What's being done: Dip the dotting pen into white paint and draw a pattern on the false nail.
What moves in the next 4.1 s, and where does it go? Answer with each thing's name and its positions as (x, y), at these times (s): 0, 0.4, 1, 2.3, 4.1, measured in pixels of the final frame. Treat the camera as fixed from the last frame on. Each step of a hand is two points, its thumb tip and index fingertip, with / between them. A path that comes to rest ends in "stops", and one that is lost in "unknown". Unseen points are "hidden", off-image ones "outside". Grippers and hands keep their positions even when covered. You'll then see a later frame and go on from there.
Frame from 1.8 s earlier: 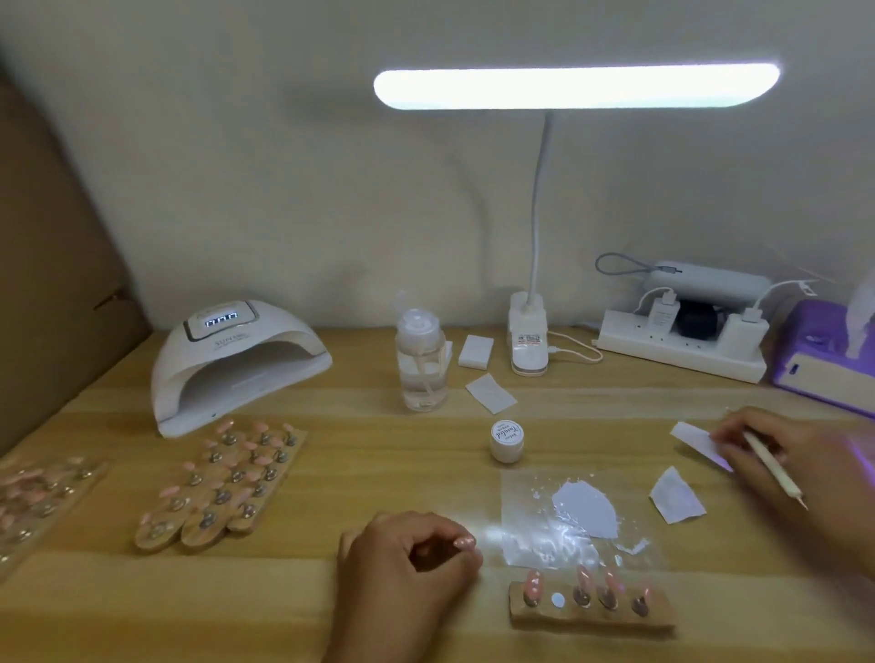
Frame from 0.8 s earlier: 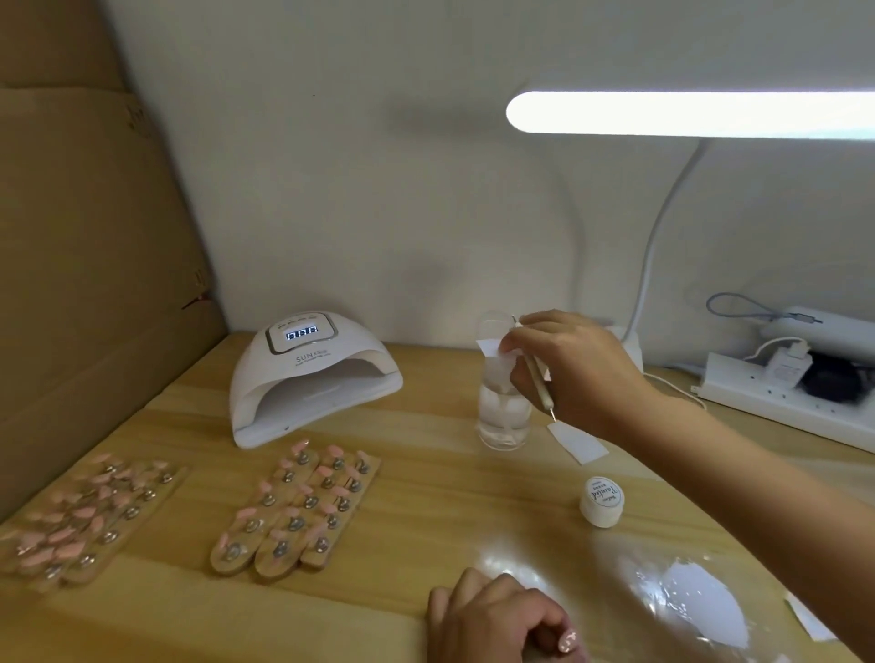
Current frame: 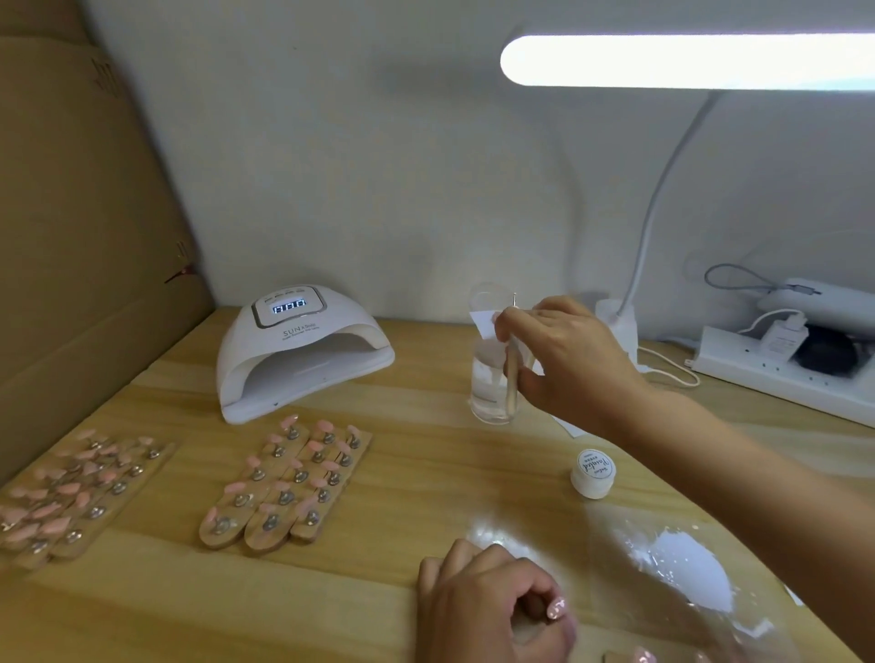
white dotting pen: (513, 372) (510, 379) (515, 382) (550, 371) outside
white wipe: (485, 323) (485, 326) (486, 323) (505, 330) outside
pink false nail on a metal stand: (556, 607) (557, 608) (558, 609) (555, 598) (611, 612)
left hand: (581, 655)/(560, 632) (586, 659)/(563, 633) (590, 652)/(559, 626) (585, 610)/(583, 578) (626, 633)/(624, 620)
right hand: (524, 357)/(515, 342) (510, 372)/(515, 351) (508, 365)/(511, 347) (556, 347)/(542, 342) outside

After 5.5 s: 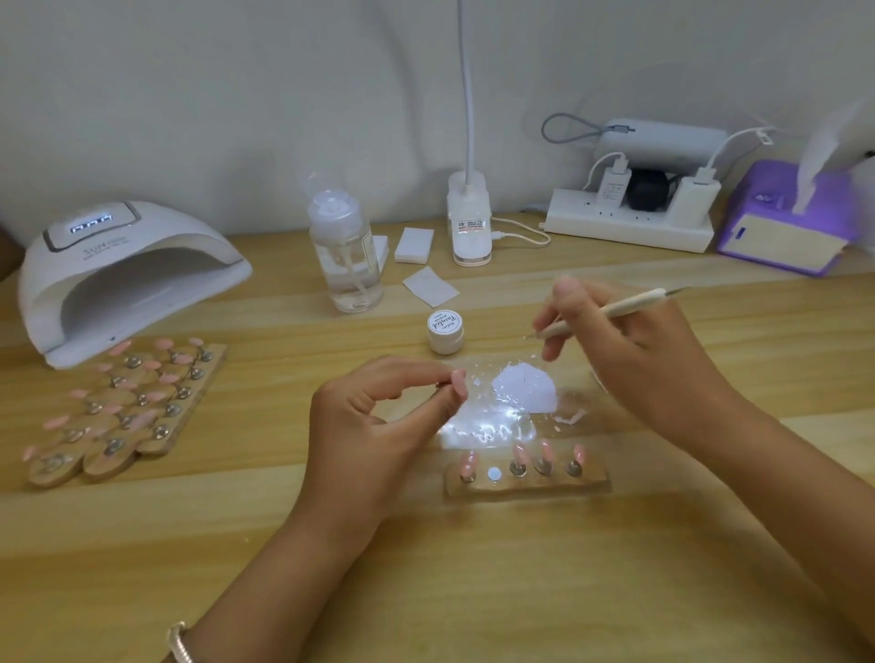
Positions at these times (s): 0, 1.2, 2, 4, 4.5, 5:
white dotting pen: (608, 310) (737, 481) (738, 473) (733, 468) (754, 478) hidden
pink false nail on a metal stand: (458, 383) (561, 509) (560, 508) (544, 496) (543, 500) hidden
left hand: (467, 386)/(464, 378) (576, 516)/(571, 522) (575, 518)/(573, 525) (559, 502)/(551, 500) (564, 518)/(557, 505) unknown
right hand: (561, 277)/(539, 330) (590, 408)/(621, 488) (575, 409)/(616, 487) (577, 413)/(594, 495) (644, 389)/(670, 489) unknown

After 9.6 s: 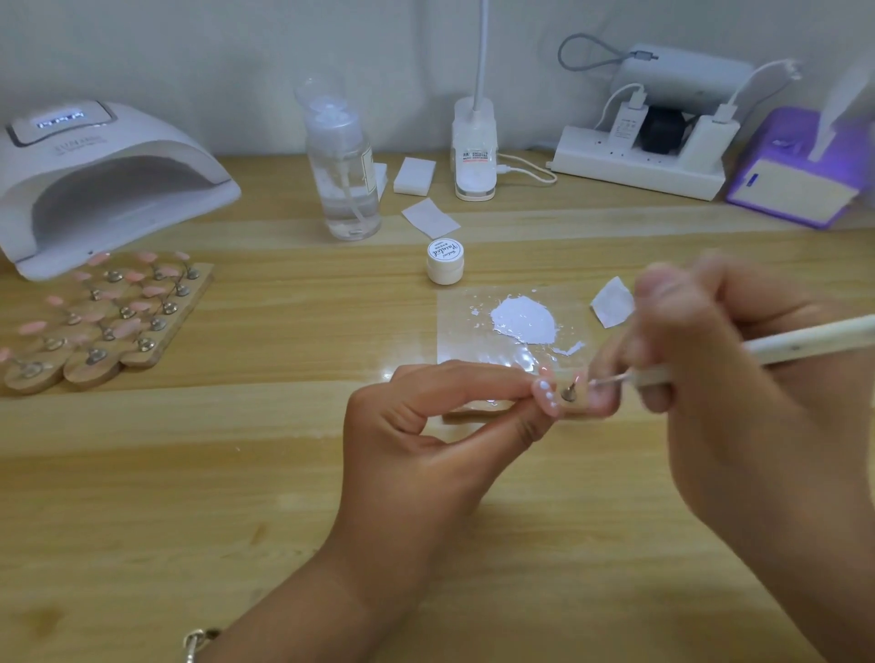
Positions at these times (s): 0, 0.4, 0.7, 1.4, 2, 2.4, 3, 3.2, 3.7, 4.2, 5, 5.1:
white dotting pen: hidden outside (790, 395) (777, 390) (678, 377) (723, 408) (741, 409) (728, 424) (714, 441) (717, 429) (693, 444) (693, 449)
white wipe: hidden (725, 372) (703, 367) (624, 376) (560, 365) (584, 392) (601, 400) (598, 414) (588, 428) (596, 413) (587, 406) (582, 413)
pink false nail on a metal stand: hidden (533, 384) (526, 384) (570, 430) (542, 404) (543, 404) (543, 402) (543, 403) (547, 408) (541, 398) (534, 381) (538, 383)

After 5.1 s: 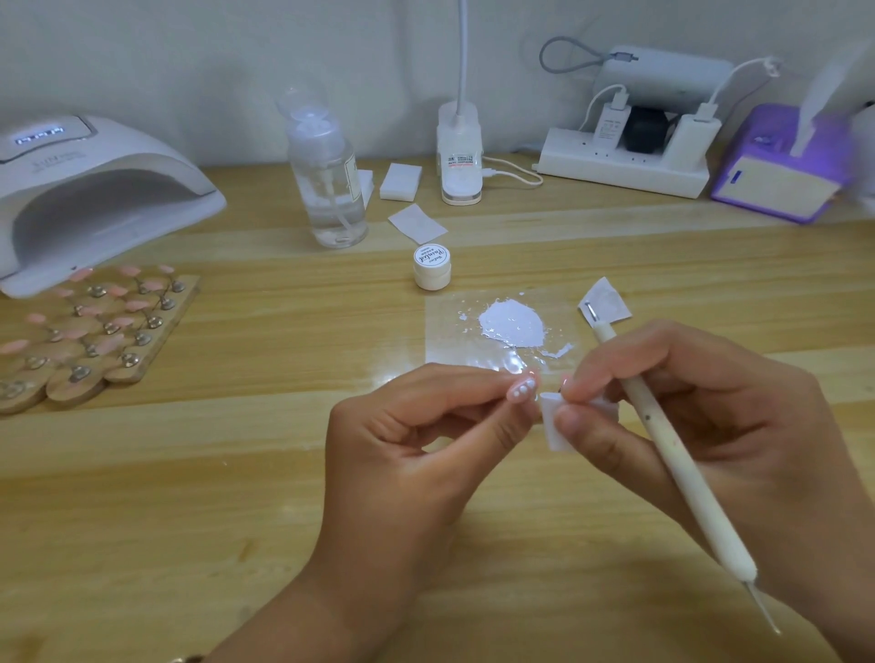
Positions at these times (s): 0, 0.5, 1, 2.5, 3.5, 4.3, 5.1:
white dotting pen: (675, 454) (675, 463) (674, 461) (683, 432) (675, 363) (709, 315) (557, 263)
white wipe: hidden hidden hidden hidden (674, 335) (638, 360) (638, 360)
pink false nail on a metal stand: (521, 390) (528, 392) (527, 394) (525, 392) (490, 390) stops
pink false nail on a metal stand: hidden hidden hidden hidden (508, 385) (509, 382) (434, 322)
left hand: (536, 405)/(535, 385) (542, 415)/(536, 391) (545, 411)/(538, 393) (542, 412)/(537, 399) (503, 389)/(504, 379) (529, 390)/(519, 381) (459, 332)/(448, 337)
right hand: (557, 409)/(576, 402) (552, 430)/(564, 407) (552, 430)/(568, 419) (563, 397)/(586, 385) (645, 350)/(645, 348) (666, 293)/(669, 289) (515, 275)/(526, 297)

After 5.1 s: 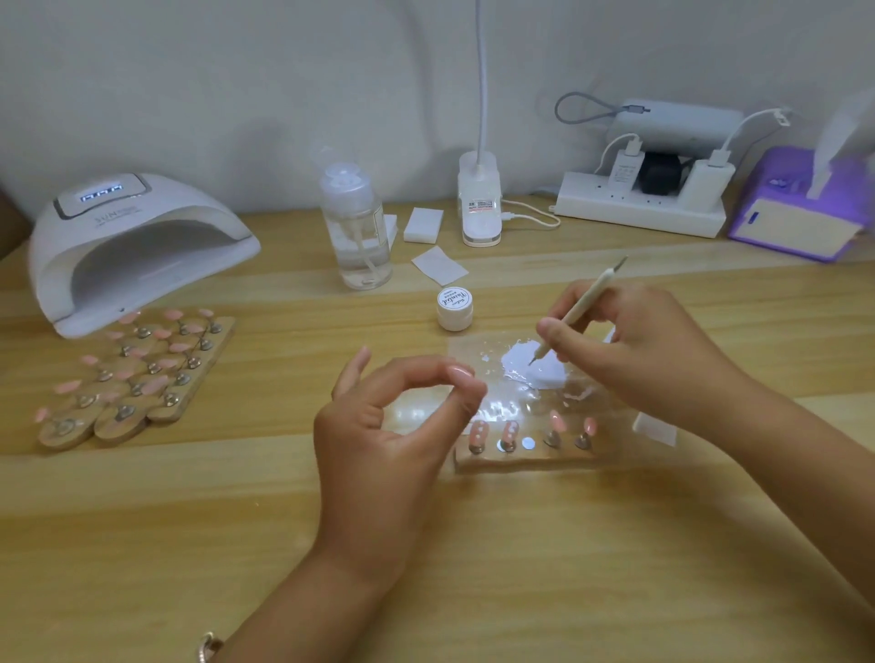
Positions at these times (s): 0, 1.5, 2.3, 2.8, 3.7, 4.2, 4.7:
white dotting pen: (578, 310) (745, 419) (748, 418) (761, 409) (561, 298) (672, 264) (730, 415)
pink false nail on a metal stand: (461, 372) (576, 460) (575, 463) (576, 462) (473, 384) (500, 401) (550, 439)
left hand: (485, 381)/(475, 386) (571, 449)/(572, 450) (569, 449)/(569, 451) (572, 451)/(573, 452) (488, 391)/(500, 390) (513, 400)/(525, 401) (558, 437)/(565, 436)
right hand: (537, 322)/(549, 342) (616, 355)/(623, 433) (606, 364)/(615, 441) (634, 341)/(658, 435) (503, 299)/(527, 343) (547, 270)/(579, 325) (625, 341)/(600, 421)

